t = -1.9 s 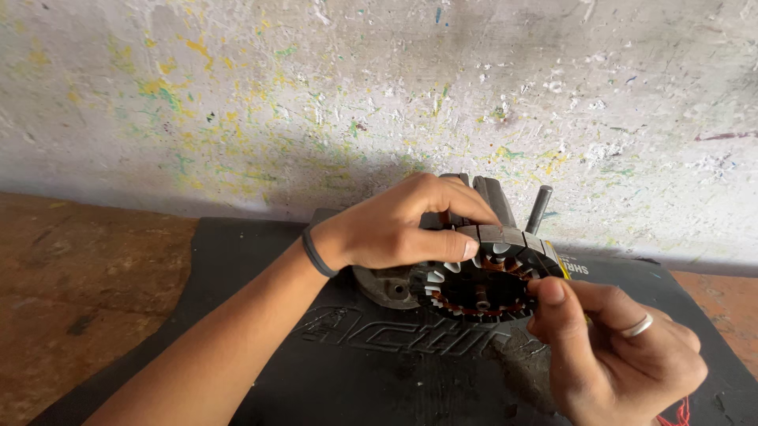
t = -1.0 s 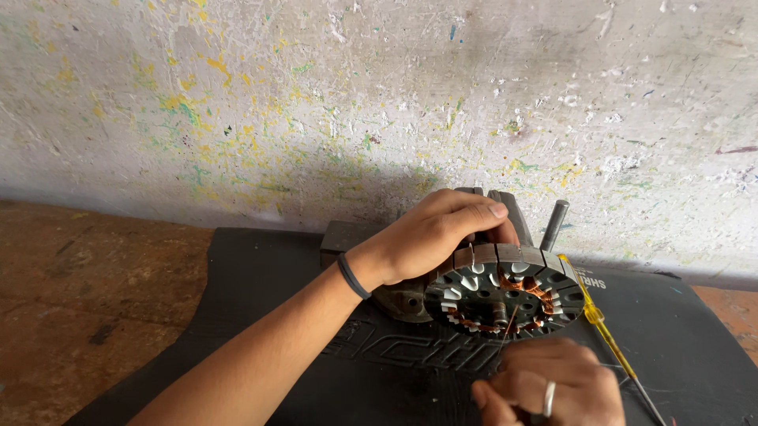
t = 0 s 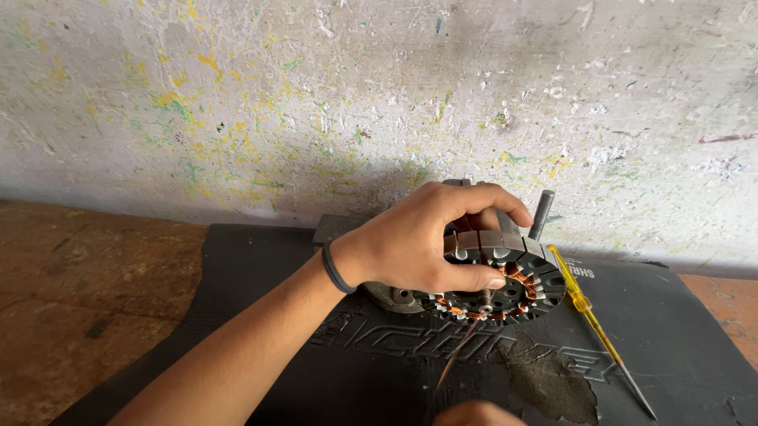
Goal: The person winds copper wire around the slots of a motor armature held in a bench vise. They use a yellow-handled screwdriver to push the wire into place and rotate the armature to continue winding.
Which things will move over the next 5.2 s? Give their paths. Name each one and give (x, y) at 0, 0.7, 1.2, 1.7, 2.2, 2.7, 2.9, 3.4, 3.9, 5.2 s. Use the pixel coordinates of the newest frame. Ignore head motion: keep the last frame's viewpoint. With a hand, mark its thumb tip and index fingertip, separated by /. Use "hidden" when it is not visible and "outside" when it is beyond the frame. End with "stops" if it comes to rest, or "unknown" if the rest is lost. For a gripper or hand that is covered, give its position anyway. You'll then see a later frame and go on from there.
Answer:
copper wire: (459, 349) (484, 312) (471, 378) (522, 279) (518, 275) (520, 279) (517, 282) (518, 290) (516, 296) (471, 379)
left hand: (496, 284)/(521, 229) (488, 231)/(506, 218) (468, 287)/(508, 291) (493, 301)/(493, 252) (494, 269)/(496, 250) (470, 236)/(483, 234) (476, 226)/(491, 234) (499, 203)/(500, 239) (486, 219)/(487, 231) (497, 280)/(506, 242)
right hand: outside (450, 369)/(448, 368) (470, 416)/(461, 409) (576, 298)/(564, 303) (547, 278)/(544, 283) (553, 281)/(551, 289) (553, 288)/(552, 293) (526, 310)/(539, 322) (506, 331)/(520, 354) (590, 312)/(612, 322)

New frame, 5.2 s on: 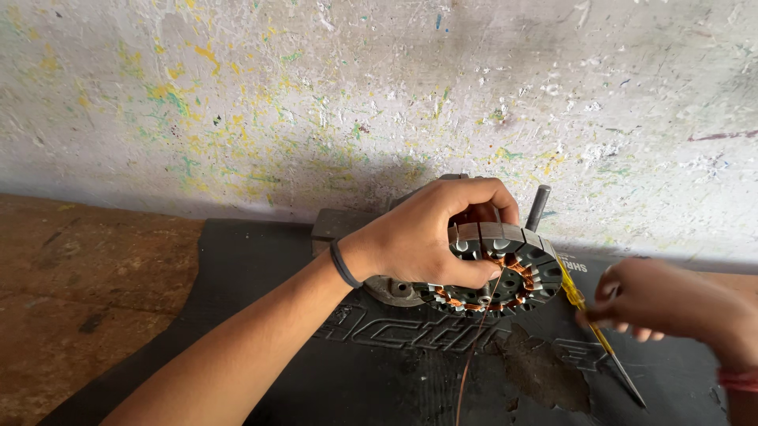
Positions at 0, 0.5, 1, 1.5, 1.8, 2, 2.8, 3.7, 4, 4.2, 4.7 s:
yellow-handled screwdriver: (592, 325) (717, 210) (646, 330) (617, 337) (591, 346) (592, 346) (625, 356) (612, 358) (595, 359) (595, 357) (661, 345)
left hand: (495, 274)/(504, 236) (507, 286)/(510, 241) (507, 279)/(515, 238) (512, 280)/(516, 239) (510, 278)/(514, 238) (511, 277)/(512, 241) (508, 274)/(488, 250) (505, 274)/(484, 243) (504, 274)/(483, 246) (508, 275)/(487, 245) (510, 284)/(497, 249)
right hand: (585, 307)/(606, 317) (695, 214)/(689, 216) (654, 308)/(652, 294) (627, 333)/(646, 314) (582, 355)/(597, 336) (589, 364)/(609, 338) (607, 355)/(607, 329) (572, 348)/(594, 331) (563, 358)/(587, 344) (573, 355)/(619, 344) (699, 405)/(684, 351)

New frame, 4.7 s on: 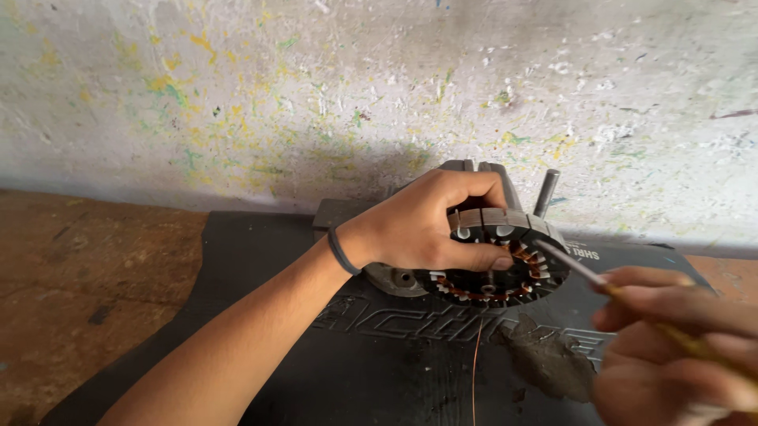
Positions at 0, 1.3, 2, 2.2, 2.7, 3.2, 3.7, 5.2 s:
yellow-handled screwdriver: (651, 322) (616, 158) (661, 227) (650, 275) (648, 293) (618, 350) (567, 355) (643, 327)
left hand: (505, 269)/(492, 234) (494, 268)/(489, 231) (504, 268)/(499, 230) (502, 265)/(490, 237) (501, 263)/(487, 233) (491, 270)/(496, 234) (490, 269)/(485, 231) (502, 260)/(484, 231)
right hand: (698, 385)/(682, 332) (570, 156)/(570, 168) (688, 233)/(642, 223) (716, 313)/(657, 268) (660, 314)/(638, 263) (611, 361)/(615, 311) (519, 324)/(548, 301) (662, 359)/(649, 310)

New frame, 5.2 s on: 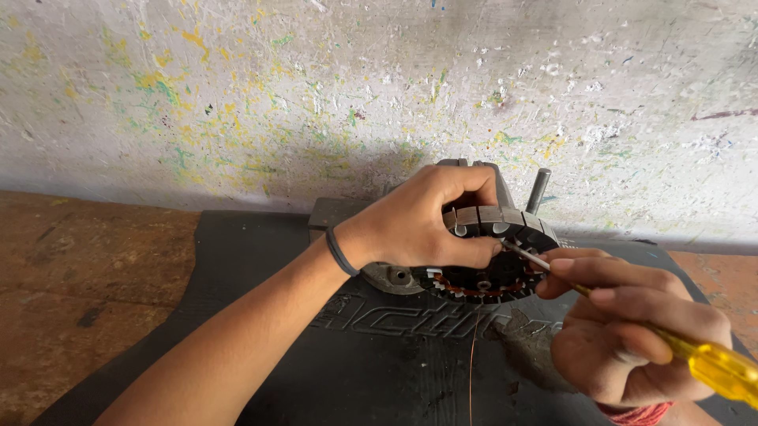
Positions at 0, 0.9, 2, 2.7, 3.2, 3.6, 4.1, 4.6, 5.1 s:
yellow-handled screwdriver: (640, 324) (645, 336) (626, 344) (618, 350) (652, 349) (718, 221) (599, 253) (573, 285) (573, 285)
left hand: (501, 258)/(483, 229) (506, 261)/(498, 230) (502, 259)/(479, 235) (499, 260)/(489, 229) (501, 258)/(487, 231) (505, 260)/(489, 229) (499, 266)/(495, 228) (478, 269)/(493, 210) (475, 258)/(482, 213)
right hand: (659, 355)/(645, 308) (636, 343)/(624, 294) (592, 332)/(579, 290) (594, 334)/(591, 309) (625, 338)/(606, 306) (722, 193)/(667, 211) (579, 262)/(615, 289) (624, 215)/(610, 248) (485, 288)/(505, 289)

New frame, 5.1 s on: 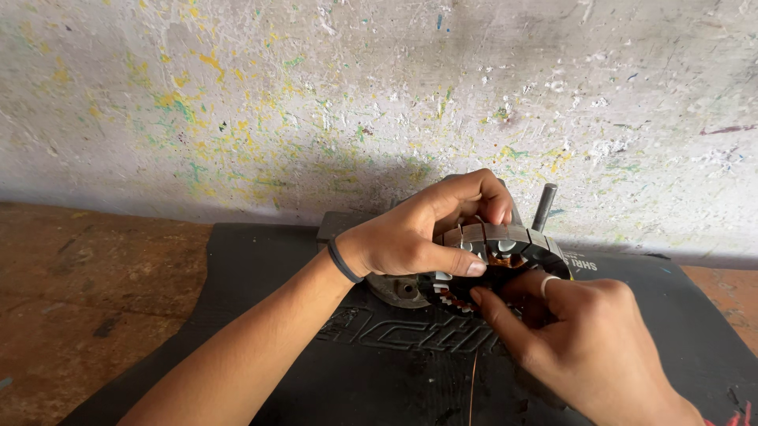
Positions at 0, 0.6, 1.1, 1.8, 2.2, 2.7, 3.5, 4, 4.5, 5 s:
copper wire: (474, 369) (502, 312) (529, 265) (505, 264) (504, 258) (504, 264) (522, 266) (516, 274) stops
left hand: (480, 273)/(486, 229) (473, 281)/(515, 293) (475, 283)/(488, 274) (483, 242)/(480, 236) (481, 255)/(510, 232) (458, 246)/(484, 220) (474, 271)/(491, 236) (479, 294)/(500, 249) (499, 259)/(521, 210) (498, 275)/(521, 217)
right hand: (490, 302)/(510, 303) (482, 363)/(492, 365) (562, 250)/(567, 249) (525, 280)/(533, 274) (520, 277)/(539, 227) (520, 268)/(538, 262) (546, 266)/(575, 261) (533, 280)/(555, 279) (528, 290)/(531, 288) (532, 280)/(537, 278)

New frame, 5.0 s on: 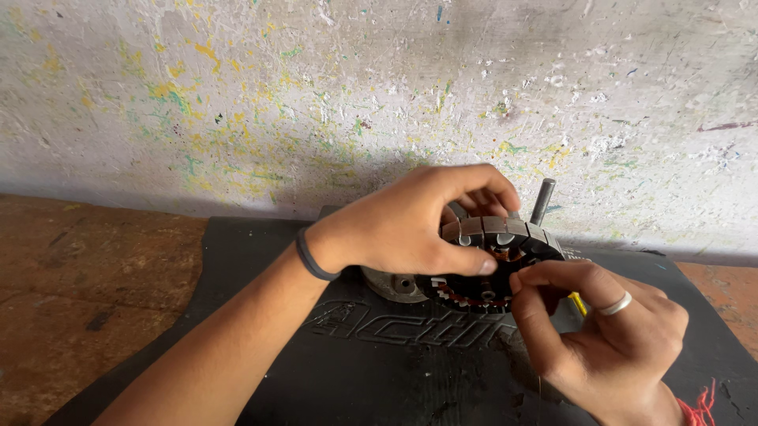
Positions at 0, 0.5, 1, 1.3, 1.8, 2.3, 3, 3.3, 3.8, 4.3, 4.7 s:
yellow-handled screwdriver: (578, 303) (578, 303) (578, 303) (578, 303) (578, 303) (578, 303) (603, 320) (705, 216) (617, 350) (526, 346) (569, 358)
copper wire: (509, 270) (488, 260) (499, 260) (506, 258) (495, 285) (457, 364) stops
left hand: (497, 268)/(520, 210) (475, 263)/(517, 186) (492, 265)/(514, 205) (495, 266)/(516, 213) (494, 276)/(520, 217) (501, 266)/(522, 212) (498, 266)/(522, 229) (502, 270)/(529, 232) (501, 271)/(525, 230) (500, 270)/(522, 231) (505, 265)/(521, 232)
right hand: (530, 273)/(535, 271) (502, 274)/(511, 247) (511, 275)/(514, 255) (522, 270)/(526, 259) (482, 347)/(484, 342) (509, 355)/(529, 334) (583, 298)/(591, 308) (689, 207)/(685, 218) (630, 345)/(638, 368) (501, 356)/(528, 366) (539, 329)/(575, 337)

